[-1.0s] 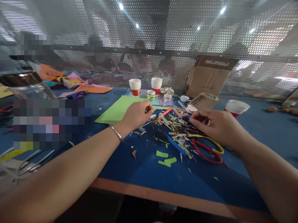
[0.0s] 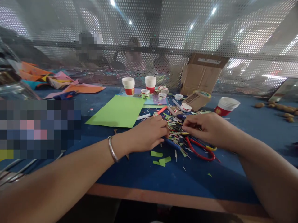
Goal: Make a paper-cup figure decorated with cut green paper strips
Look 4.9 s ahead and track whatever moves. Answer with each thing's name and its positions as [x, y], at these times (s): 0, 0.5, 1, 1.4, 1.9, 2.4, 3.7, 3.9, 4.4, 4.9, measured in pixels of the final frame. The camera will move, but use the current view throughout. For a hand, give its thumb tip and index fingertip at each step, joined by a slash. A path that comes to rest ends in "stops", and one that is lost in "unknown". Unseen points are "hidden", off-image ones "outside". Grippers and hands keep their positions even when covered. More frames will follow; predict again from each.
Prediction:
large green paper sheet: [118, 111] [118, 111] [118, 111] [121, 113] [127, 101] [155, 138] [159, 156] [159, 156] [158, 151] [158, 152]
blue utility knife: [171, 143] [159, 119] [153, 120] [149, 121] stops
left hand: [164, 141]/[166, 139] [155, 132]/[152, 131] [153, 123]/[154, 121] [128, 120]/[131, 109] [124, 103]/[131, 102] [109, 164]/[131, 154] [113, 190]/[130, 188] [113, 192]/[128, 189] [118, 181]/[115, 188] [118, 182]/[112, 191]
right hand: [183, 128]/[187, 132] [195, 117]/[196, 120] [188, 120]/[190, 124] [182, 125]/[184, 128] [183, 123]/[184, 126] unknown

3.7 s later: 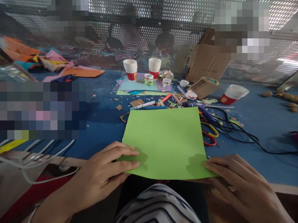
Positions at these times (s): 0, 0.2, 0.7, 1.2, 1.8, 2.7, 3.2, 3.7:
large green paper sheet: [165, 141] [165, 141] [164, 137] [165, 138] [169, 129] stops
left hand: [126, 167]/[141, 166] [126, 169]/[139, 167] [130, 160]/[128, 166] [129, 161]/[125, 168] [133, 151]/[130, 153] [133, 147]/[132, 152] [140, 153]/[163, 156] [146, 157]/[161, 158]
right hand: [213, 175]/[204, 168] [215, 177]/[204, 171] [211, 170]/[212, 175] [209, 166]/[213, 174] [208, 163]/[209, 165] [206, 160]/[210, 166] [206, 161]/[208, 164] [200, 169]/[177, 161]

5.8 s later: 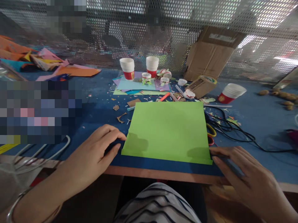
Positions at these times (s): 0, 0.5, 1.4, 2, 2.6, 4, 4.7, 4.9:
left hand: [121, 143]/[125, 141] [129, 155]/[130, 153] [145, 155]/[143, 162] [133, 152]/[131, 159] [137, 160]/[138, 163] [161, 155]/[159, 159] [147, 154]/[141, 159] [139, 154]/[133, 160]
right hand: [216, 159]/[210, 152] [212, 153]/[207, 146] [194, 162]/[192, 164] [207, 156]/[207, 151] [197, 162]/[195, 159] [180, 156]/[182, 164] [188, 157]/[191, 164] [188, 157]/[192, 164]

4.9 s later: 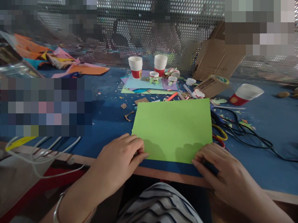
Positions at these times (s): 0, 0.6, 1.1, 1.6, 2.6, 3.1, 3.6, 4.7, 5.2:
left hand: [145, 152]/[139, 158] [140, 153]/[134, 162] [140, 153]/[134, 161] [138, 152]/[131, 159] [137, 153]/[130, 160] [125, 152]/[156, 153] [132, 157]/[164, 158] [162, 175]/[173, 161] [167, 175]/[181, 158]

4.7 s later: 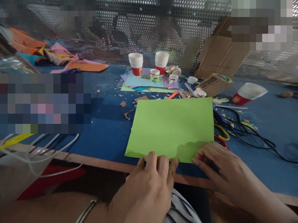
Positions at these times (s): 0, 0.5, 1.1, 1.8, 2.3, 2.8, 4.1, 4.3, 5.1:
large green paper sheet: [173, 128] [173, 129] [172, 128] [172, 129] [172, 129] [174, 130] [159, 120] [153, 124] [149, 106]
left hand: [163, 175]/[174, 161] [167, 175]/[182, 158] [170, 173]/[189, 158] [172, 174]/[192, 158] [143, 171]/[161, 155] [102, 174]/[123, 154] [167, 161]/[174, 150] [166, 152]/[164, 151] [145, 119]/[146, 122]
right hand: [197, 158]/[201, 165] [201, 159]/[204, 163] [212, 161]/[209, 160] [217, 183]/[211, 166] [218, 178]/[209, 167] [218, 180]/[210, 167] [213, 139]/[211, 132] [221, 141]/[218, 140] [209, 119]/[207, 120]

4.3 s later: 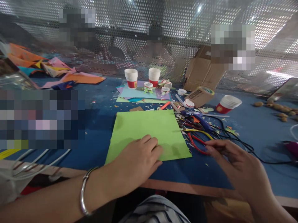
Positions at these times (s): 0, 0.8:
large green paper sheet: [147, 133] [143, 118]
left hand: [160, 161]/[159, 160] [140, 129]/[141, 132]
right hand: [208, 147]/[206, 147] [198, 127]/[197, 128]

